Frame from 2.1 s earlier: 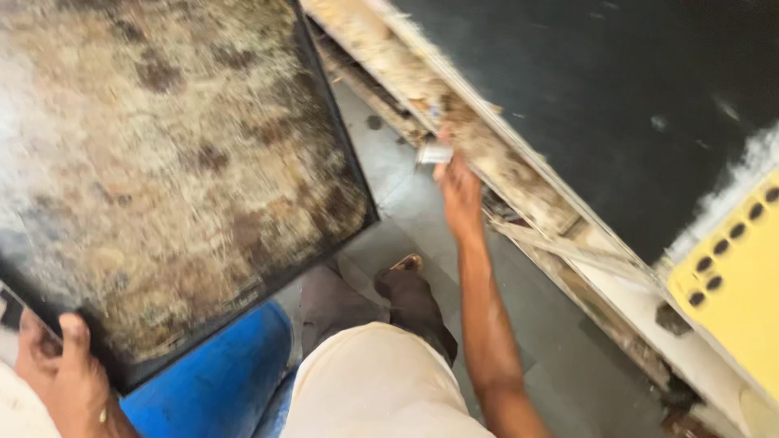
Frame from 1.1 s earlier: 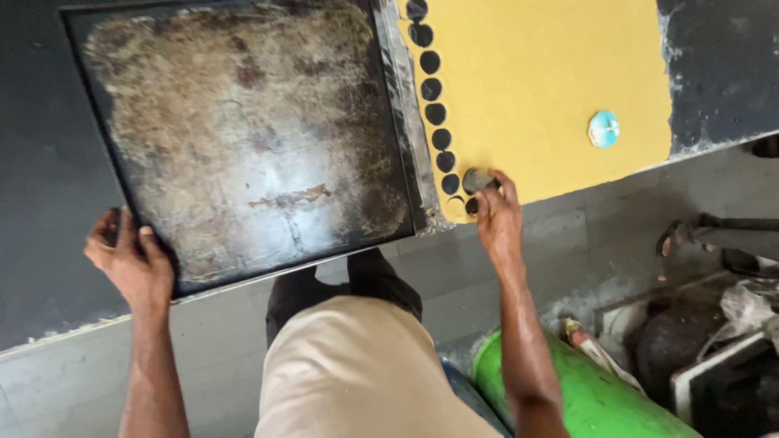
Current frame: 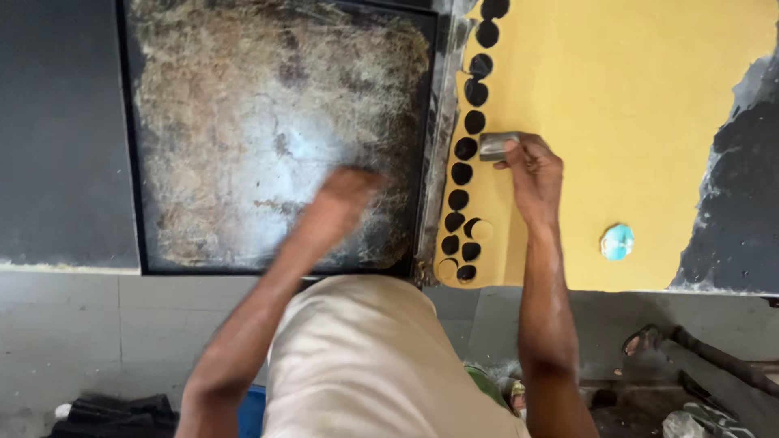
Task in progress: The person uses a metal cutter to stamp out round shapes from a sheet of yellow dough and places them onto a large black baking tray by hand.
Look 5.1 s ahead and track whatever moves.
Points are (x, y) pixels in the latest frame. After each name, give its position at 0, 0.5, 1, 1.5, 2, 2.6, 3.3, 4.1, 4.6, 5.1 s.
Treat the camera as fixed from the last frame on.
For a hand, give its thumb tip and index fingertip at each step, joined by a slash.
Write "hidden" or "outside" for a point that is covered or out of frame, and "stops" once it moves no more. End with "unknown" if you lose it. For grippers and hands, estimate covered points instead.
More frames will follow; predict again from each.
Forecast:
round metal cutter: (498, 146) (563, 195) (530, 176) (520, 179) (496, 183) (469, 126) (491, 157) (492, 55) (500, 164) (514, 166)
yellow dough round: (482, 231) (457, 131) (433, 36) (417, 31) (418, 16) stops
yellow dough round: hidden hidden hidden hidden hidden hidden hidden (422, 54) (436, 74) (426, 76)
left hand: (359, 194)/(384, 179) (491, 216)/(500, 214) (435, 44)/(435, 23) (420, 46)/(422, 9) (404, 58)/(404, 40) (381, 82)/(397, 67) (394, 98)/(401, 81) (400, 75)/(413, 42) (434, 91)/(448, 47) (430, 89)/(432, 56)
right hand: (511, 144)/(502, 142) (575, 195)/(562, 191) (538, 181)/(534, 179) (518, 194)/(520, 188) (507, 205)/(496, 194) (471, 129)/(480, 121) (497, 168)/(489, 161) (499, 54)/(494, 52) (504, 172)/(509, 168) (514, 173)/(520, 169)

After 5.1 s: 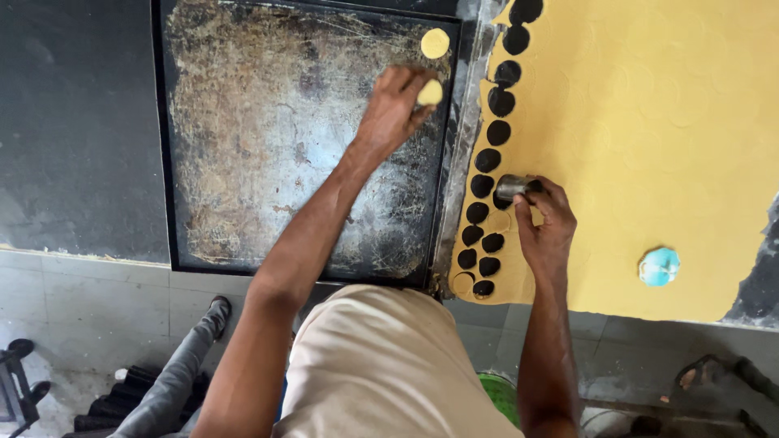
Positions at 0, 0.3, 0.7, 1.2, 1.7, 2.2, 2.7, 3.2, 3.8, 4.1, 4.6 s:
round metal cutter: (516, 189) (524, 182) (505, 156) (496, 153) (443, 158) (413, 101) (508, 158) (494, 132) (415, 127) (520, 105) (495, 108)
yellow dough round: (428, 92) (424, 82) (401, 72) stops
left hand: (432, 106)/(433, 73) (427, 103)/(421, 62) (424, 110)/(413, 60) (386, 131)/(382, 103) (382, 132)/(386, 108) (382, 132)/(390, 96) (405, 126)/(399, 92) (395, 114)/(388, 85) (373, 140)/(391, 118) (386, 152)/(390, 122) (361, 161)/(363, 139)
right hand: (516, 195)/(522, 192) (521, 195)/(523, 188) (512, 180)/(505, 170) (499, 148)/(510, 141) (448, 154)/(458, 152) (417, 109)/(431, 106) (508, 166)/(513, 159) (501, 138)/(494, 136) (420, 128)/(428, 125) (526, 118)/(524, 112) (494, 109)/(505, 101)

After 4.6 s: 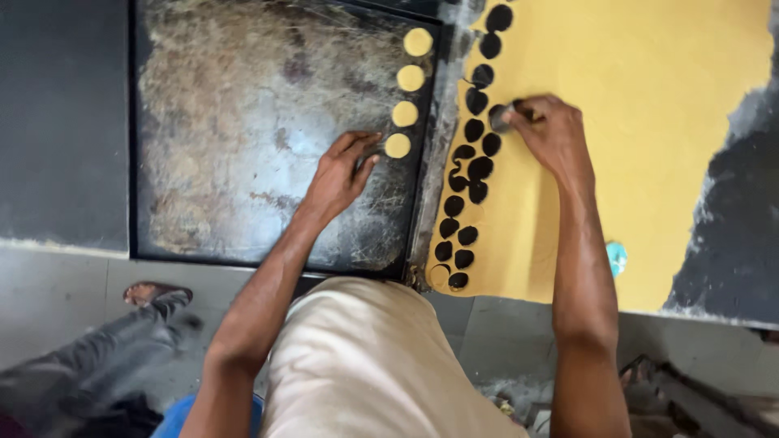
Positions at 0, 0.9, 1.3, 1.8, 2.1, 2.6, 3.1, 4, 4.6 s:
round metal cutter: (506, 117) (532, 84) (513, 118) (498, 175) (532, 83) (523, 63) (430, 214) (536, 23) (477, 233)
yellow dough round: hidden hidden hidden hidden hidden hidden (387, 219) (398, 166) (398, 166)
left hand: (374, 159)/(378, 136) (386, 182)/(387, 154) (371, 193)/(376, 172) (414, 179)/(430, 163) (474, 151)/(482, 135) (373, 156)/(378, 135) (368, 221)/(388, 198) (344, 199)/(347, 176) (373, 254)/(384, 230)
right hand: (506, 118)/(515, 111) (533, 98)/(520, 96) (513, 114)/(520, 109) (503, 187)/(506, 181) (541, 95)/(534, 89) (530, 59)/(540, 59) (429, 205)/(434, 200) (551, 16)/(559, 14) (463, 224)/(470, 223)

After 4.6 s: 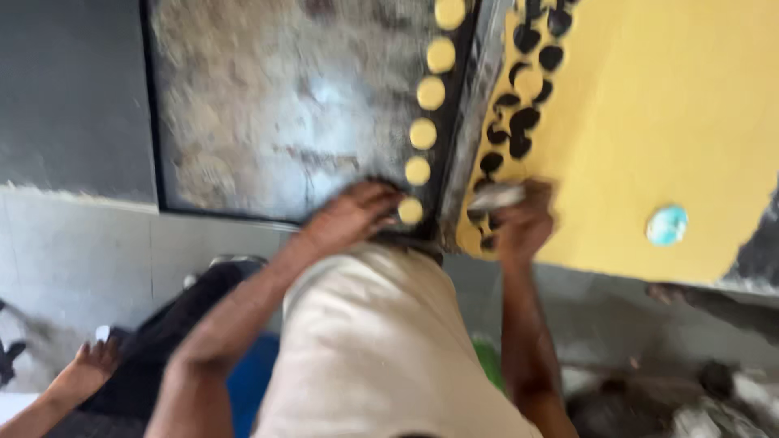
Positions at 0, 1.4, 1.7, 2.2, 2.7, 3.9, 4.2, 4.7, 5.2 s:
round metal cutter: (498, 197) outside outside outside outside outside outside outside outside
yellow dough round: hidden hidden hidden hidden hidden hidden (381, 18) (379, 27) (399, 25)
left hand: (388, 224)/(398, 199) outside outside outside outside outside (364, 4)/outside (392, 16)/outside (367, 27)/outside
right hand: (483, 187)/(491, 186) outside outside outside outside outside outside outside outside

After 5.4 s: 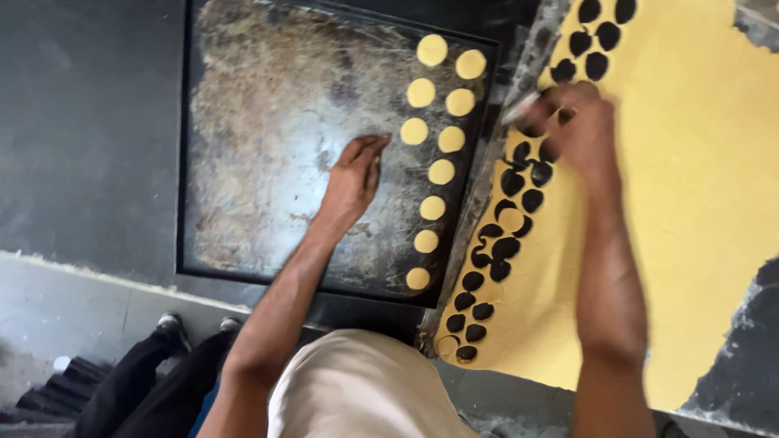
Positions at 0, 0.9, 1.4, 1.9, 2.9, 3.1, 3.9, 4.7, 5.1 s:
large black baking tray: (326, 148) (326, 148) (326, 148) (334, 165) (346, 214) stops
round metal cutter: (523, 111) (565, 286) (540, 353) (519, 390) (504, 325) (447, 291) (527, 323) (500, 334) (512, 364)
yellow dough round: (510, 219) (464, 227) (438, 232) (411, 259) stops
yellow dough round: hidden hidden hidden hidden hidden hidden (410, 271) (402, 286) (402, 286)
yellow dough round: hidden hidden hidden hidden hidden hidden hidden (382, 307) (392, 326)
left hand: (376, 162)/(386, 140) (512, 226)/(536, 226) (437, 228)/(439, 213) (384, 328)/(395, 308) (374, 281)/(387, 270) (395, 264)/(415, 252) (401, 274)/(418, 252) (368, 310)/(394, 291) (469, 303)/(486, 291)
right hand: (530, 113)/(536, 109) (572, 292)/(578, 293) (542, 357)/(548, 355) (516, 396)/(519, 391) (497, 330)/(510, 328) (441, 294)/(461, 294) (524, 341)/(521, 327) (504, 340)/(507, 342) (521, 376)/(522, 370)

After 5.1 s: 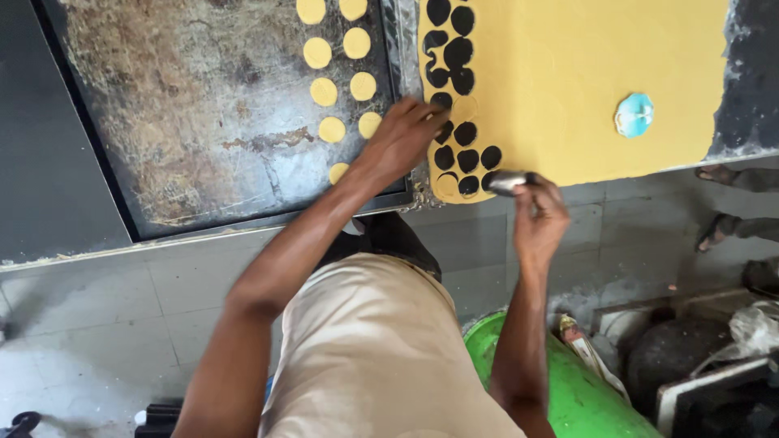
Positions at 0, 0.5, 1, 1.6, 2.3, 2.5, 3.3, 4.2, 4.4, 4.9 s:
round metal cutter: (506, 183) (515, 208) (496, 190) (480, 179) (466, 172) (470, 175) (500, 205) (494, 197) (478, 183) (440, 162)
yellow dough round: (464, 108) hidden hidden hidden outside outside hidden hidden outside outside
yellow dough round: (447, 184) (447, 184) (447, 184) (447, 184) (447, 184) (447, 184) (447, 184) (394, 103) outside outside
left hand: (432, 138)/(441, 115) (457, 121)/(463, 90) (469, 124)/(471, 100) (473, 122)/(479, 114) outside outside (400, 156)/(410, 146) (391, 105)/(386, 96) (303, 17)/outside outside
right hand: (520, 189)/(520, 184) (521, 212)/(526, 208) (502, 192)/(509, 189) (487, 182)/(495, 178) (478, 175)/(483, 170) (479, 179)/(485, 173) (504, 208)/(511, 206) (503, 201)/(509, 196) (487, 185)/(492, 180) (449, 164)/(455, 159)

